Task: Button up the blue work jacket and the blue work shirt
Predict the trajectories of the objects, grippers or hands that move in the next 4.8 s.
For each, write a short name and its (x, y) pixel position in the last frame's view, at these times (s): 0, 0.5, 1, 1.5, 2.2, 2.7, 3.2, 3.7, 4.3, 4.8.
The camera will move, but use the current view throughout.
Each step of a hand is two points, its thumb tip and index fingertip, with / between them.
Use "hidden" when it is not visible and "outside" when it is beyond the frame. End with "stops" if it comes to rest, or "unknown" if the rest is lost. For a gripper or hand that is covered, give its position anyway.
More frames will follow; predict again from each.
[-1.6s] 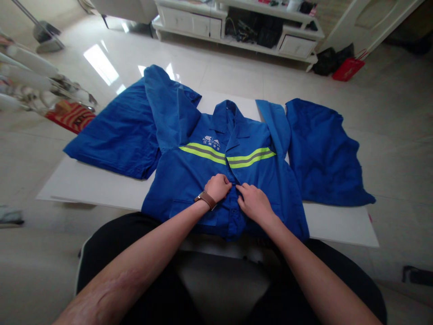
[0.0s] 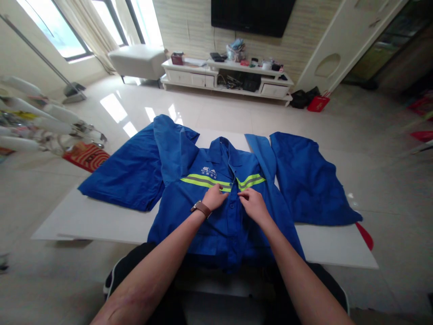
left hand: (229, 193)/(228, 190) (231, 194)/(237, 191) (229, 193)/(232, 186) (230, 191)/(231, 188) (229, 185)/(231, 186) (228, 187)/(232, 187) (228, 188)/(231, 188) (232, 182)/(231, 185) (230, 183)/(227, 183) (231, 181)/(224, 181)
right hand: (241, 196)/(236, 195) (240, 191)/(236, 182) (242, 192)/(235, 186) (240, 193)/(232, 187) (241, 193)/(234, 187) (237, 194)/(230, 186) (234, 195)/(230, 186) (234, 195)/(230, 183) stops

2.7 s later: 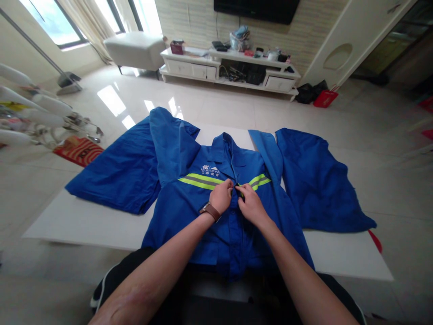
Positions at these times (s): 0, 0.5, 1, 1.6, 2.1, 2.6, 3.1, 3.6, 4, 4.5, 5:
left hand: (230, 189)/(234, 188) (230, 189)/(233, 189) (235, 183)/(234, 187) (232, 184)/(229, 184) (234, 183)/(226, 182) (235, 185)/(227, 180) stops

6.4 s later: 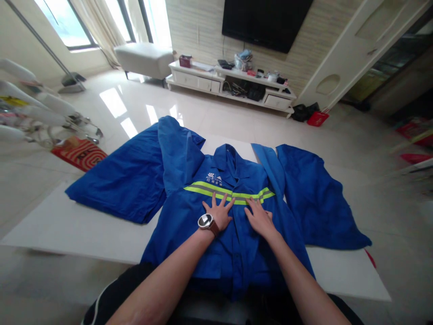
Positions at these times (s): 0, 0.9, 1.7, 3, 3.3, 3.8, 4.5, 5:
blue work jacket with reflective stripe: (230, 215) (225, 213) (210, 214) (226, 217) (228, 217) (223, 217) (229, 225) (231, 227)
left hand: (231, 220)/(235, 199) (227, 242)/(228, 221) (190, 179)/(189, 170) (212, 211)/(216, 206) (214, 213)/(218, 208) (216, 223)/(218, 219) (240, 257)/(239, 262) (198, 269)/(193, 260)
right hand: (246, 210)/(245, 201) (203, 144)/(207, 140) (188, 145)/(188, 149) (279, 155)/(279, 148) (266, 165)/(271, 157) (262, 229)/(261, 227) outside outside

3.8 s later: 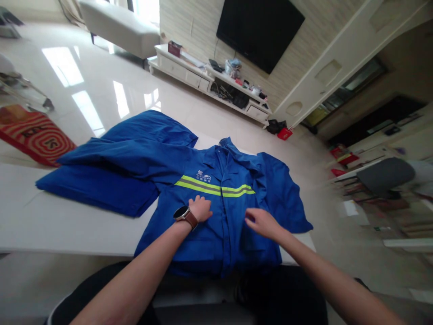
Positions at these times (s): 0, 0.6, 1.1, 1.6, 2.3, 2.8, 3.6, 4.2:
blue work jacket with reflective stripe: (218, 209) (223, 216) (226, 217) (222, 212) (219, 209) (218, 211) (220, 211) (222, 213)
left hand: (213, 214)/(213, 212) (231, 242)/(229, 246) (198, 253)/(192, 246) (170, 246)/(176, 227) (224, 219)/(226, 204) (225, 221)/(228, 207) (229, 211)/(230, 200) (201, 179)/(192, 176)
right hand: (251, 218)/(249, 216) outside outside (275, 261)/(268, 245) (251, 177)/(250, 173) (240, 158)/(242, 158) (329, 158)/(344, 153) (261, 210)/(257, 194)

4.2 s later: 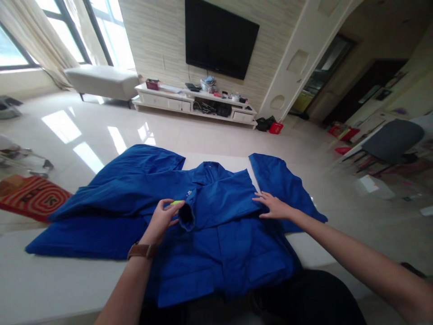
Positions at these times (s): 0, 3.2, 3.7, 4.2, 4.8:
blue work jacket with reflective stripe: (218, 230) (216, 221) (213, 228) (221, 230) (222, 230)
left hand: (185, 202)/(178, 200) (26, 230)/(22, 235) (74, 139)/(33, 120) (137, 278)/(135, 272) (165, 233)/(170, 205)

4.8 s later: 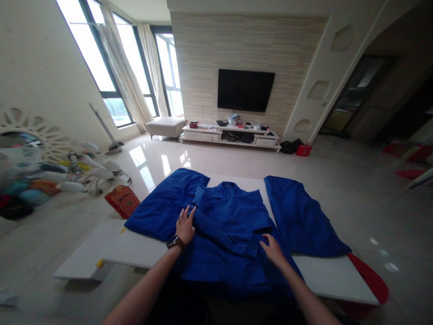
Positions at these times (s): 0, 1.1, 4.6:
blue work jacket with reflective stripe: (230, 235) (225, 233) (229, 262)
left hand: (191, 228)/(195, 209) (196, 200)/(194, 197) (165, 254)/(168, 246)
right hand: (262, 242)/(261, 238) (257, 241)/(261, 238) (304, 293)/(302, 290)

